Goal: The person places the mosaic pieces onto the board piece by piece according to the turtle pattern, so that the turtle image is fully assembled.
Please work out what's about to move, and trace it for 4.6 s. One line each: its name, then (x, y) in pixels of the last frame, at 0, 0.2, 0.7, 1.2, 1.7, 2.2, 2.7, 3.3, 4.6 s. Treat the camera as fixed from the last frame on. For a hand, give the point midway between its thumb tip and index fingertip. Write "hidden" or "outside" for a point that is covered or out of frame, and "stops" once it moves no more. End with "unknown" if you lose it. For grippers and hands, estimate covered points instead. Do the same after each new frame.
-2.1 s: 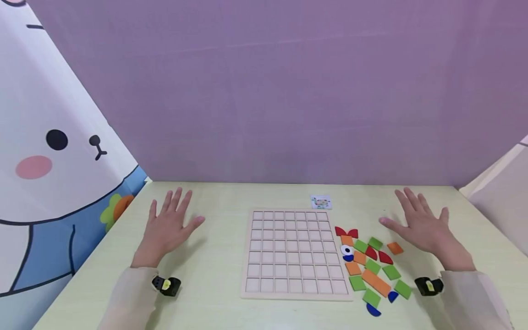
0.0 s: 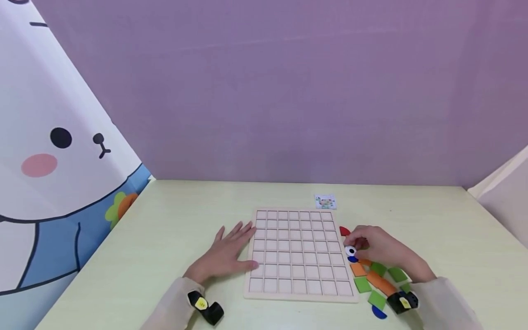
white round eye piece: (351, 251) (351, 253) (354, 252) (354, 249) (340, 247) (314, 239) (298, 235) (278, 228) (263, 225)
right hand: (347, 253) (347, 256) (350, 255) (347, 250) (334, 246) (306, 237) (291, 231) (274, 228) (261, 222)

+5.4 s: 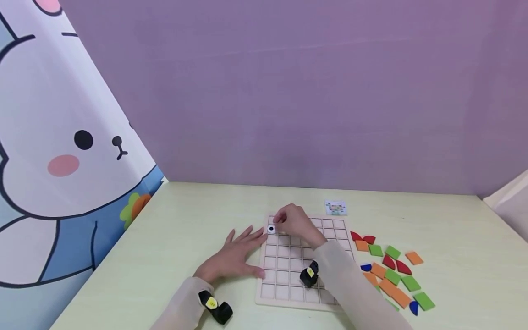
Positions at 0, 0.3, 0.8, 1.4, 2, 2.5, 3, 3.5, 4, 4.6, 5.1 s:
green square tile: (375, 250) (375, 250) (375, 250) (375, 250) (375, 250) (374, 253) (366, 245) (339, 238) (309, 233) (278, 234) (270, 238)
right hand: (273, 227) (282, 228) (307, 234) (348, 241) (374, 252) (373, 257) (367, 248) (339, 239) (309, 233) (279, 234) (270, 236)

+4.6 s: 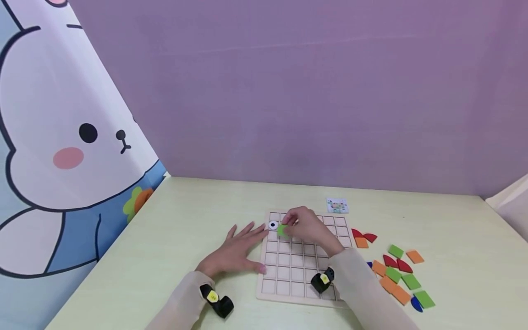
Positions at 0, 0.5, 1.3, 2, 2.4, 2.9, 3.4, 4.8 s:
right hand: (281, 230) (272, 232) (271, 234) (292, 228) (318, 229) (357, 232) (368, 235) (363, 236)

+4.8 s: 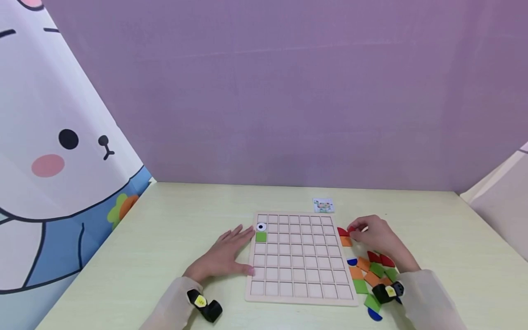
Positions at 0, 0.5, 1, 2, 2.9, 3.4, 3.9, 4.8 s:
red quarter-circle tile: (351, 231) (341, 230) (321, 236) (282, 246) (276, 245) (277, 245) (275, 250) (271, 257)
right hand: (348, 234) (340, 232) (316, 235) (282, 246) (272, 247) (273, 245) (271, 249) (268, 255)

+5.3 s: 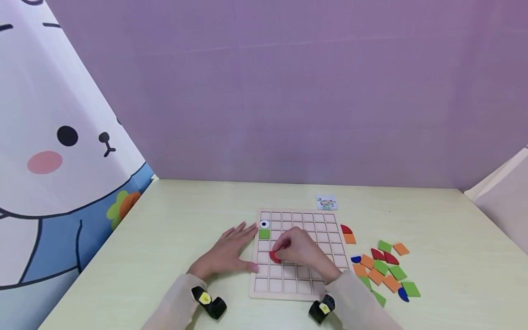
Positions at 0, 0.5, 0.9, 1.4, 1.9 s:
right hand: (271, 255) (271, 256) (270, 258) (271, 257) (297, 249)

